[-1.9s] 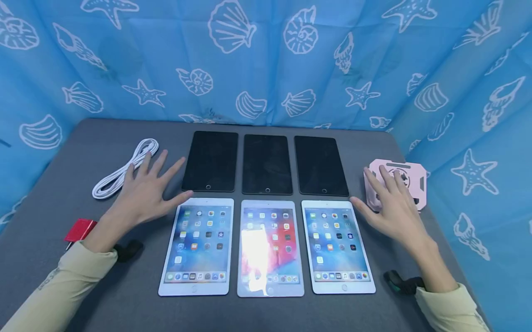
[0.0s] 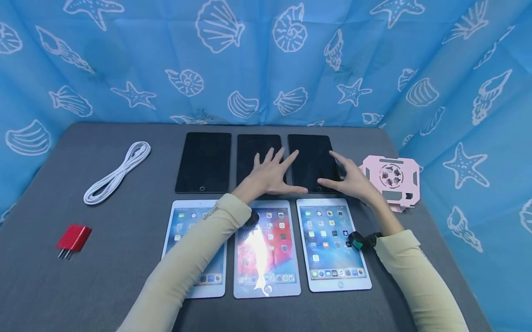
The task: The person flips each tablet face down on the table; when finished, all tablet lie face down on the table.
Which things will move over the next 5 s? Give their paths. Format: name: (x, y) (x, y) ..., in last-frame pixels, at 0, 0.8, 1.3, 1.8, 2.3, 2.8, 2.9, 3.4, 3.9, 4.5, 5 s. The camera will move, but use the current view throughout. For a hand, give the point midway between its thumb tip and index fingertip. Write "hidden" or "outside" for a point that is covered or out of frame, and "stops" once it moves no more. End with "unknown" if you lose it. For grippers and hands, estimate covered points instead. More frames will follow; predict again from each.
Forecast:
dark gray tablet with black front: (313, 163) (314, 163) (314, 163) (314, 161) (319, 155) (320, 151) (319, 151) (315, 152) (310, 150) (304, 151) (299, 153)
right hand: (330, 166) (335, 176) (333, 176) (333, 174) (337, 164) (334, 159) (334, 159) (326, 158) (318, 162) (311, 174) (310, 175)

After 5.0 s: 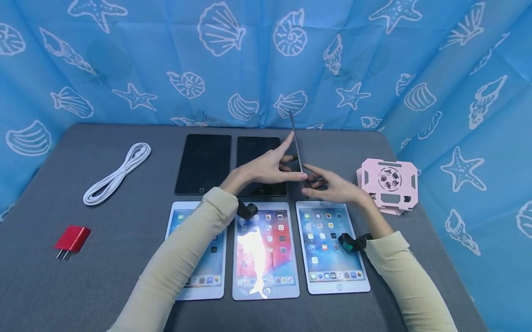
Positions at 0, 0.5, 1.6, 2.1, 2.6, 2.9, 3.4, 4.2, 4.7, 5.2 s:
dark gray tablet with black front: (298, 155) (296, 153) (304, 159) (309, 161) (311, 163) stops
left hand: (303, 152) (298, 153) (297, 165) (299, 170) (302, 173) (301, 174) (301, 174) (302, 175) (306, 172) (285, 165)
right hand: (309, 178) (309, 180) (321, 181) (328, 181) (332, 182) (332, 182) (332, 182) (332, 182) (327, 169) (305, 166)

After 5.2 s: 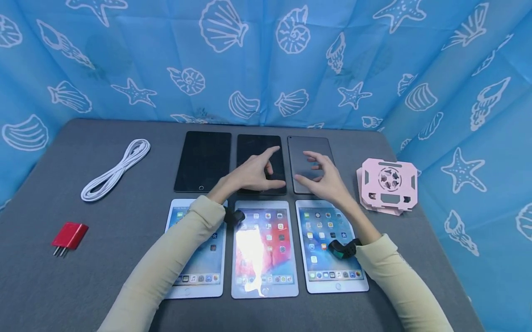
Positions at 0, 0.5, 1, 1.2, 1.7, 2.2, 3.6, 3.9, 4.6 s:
gray tablet with black front: (261, 163) (261, 163) (261, 163) (261, 164) (261, 164) (261, 163) (262, 160) (264, 158) (271, 154)
left hand: (286, 164) (252, 159) (243, 167) (246, 170) (248, 171) (247, 173) (249, 173) (251, 173) (262, 174)
right hand: (306, 165) (290, 170) (284, 177) (283, 178) (283, 178) (283, 179) (283, 170) (283, 168) (289, 162)

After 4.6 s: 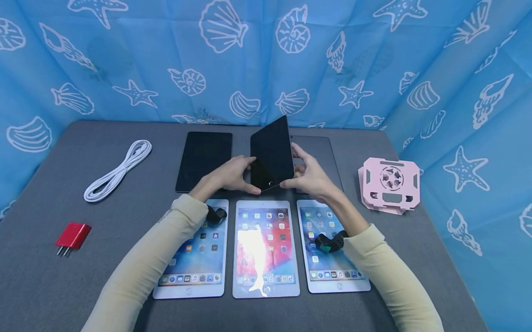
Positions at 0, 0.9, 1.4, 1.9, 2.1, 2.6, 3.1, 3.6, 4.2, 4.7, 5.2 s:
gray tablet with black front: (272, 154) (277, 151) (275, 149) (273, 150) (270, 149) (263, 150) (259, 150) (257, 152) (256, 153) (259, 156) (263, 159)
left hand: (263, 174) (274, 174) (276, 173) (275, 140) (275, 138) (270, 138) (265, 142) (260, 149) (253, 152) (251, 160) (252, 165)
right hand: (290, 162) (291, 158) (286, 156) (281, 157) (278, 159) (270, 170) (267, 173) (266, 175) (265, 175) (272, 177) (277, 179)

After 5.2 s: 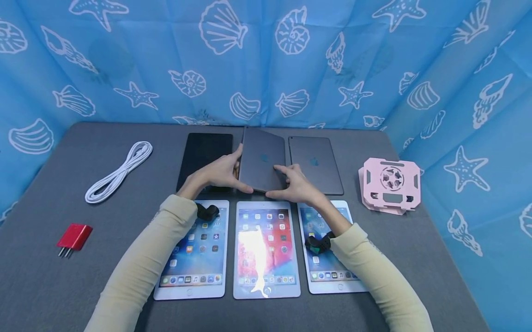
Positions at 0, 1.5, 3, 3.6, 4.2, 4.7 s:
left hand: (252, 166) (253, 173) (233, 167) (206, 166) (196, 170) (194, 171)
right hand: (277, 179) (278, 180) (258, 171) (238, 169) (231, 174) (229, 180)

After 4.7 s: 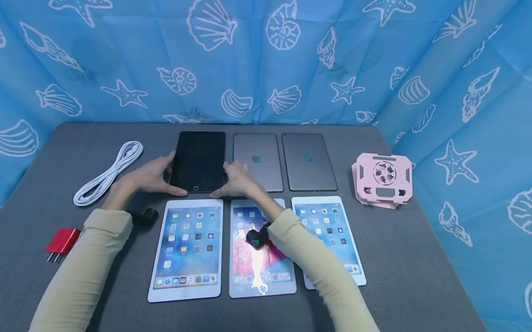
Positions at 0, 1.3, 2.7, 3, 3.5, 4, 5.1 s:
dark gray tablet with black front: (199, 161) (198, 159) (206, 150) (209, 148) (210, 144) (205, 146) (197, 148)
left hand: (186, 170) (187, 171) (200, 170) (203, 170) (211, 172) (209, 167) (192, 147)
right hand: (222, 178) (222, 170) (223, 159) (221, 157) (210, 158) (206, 158) (211, 172)

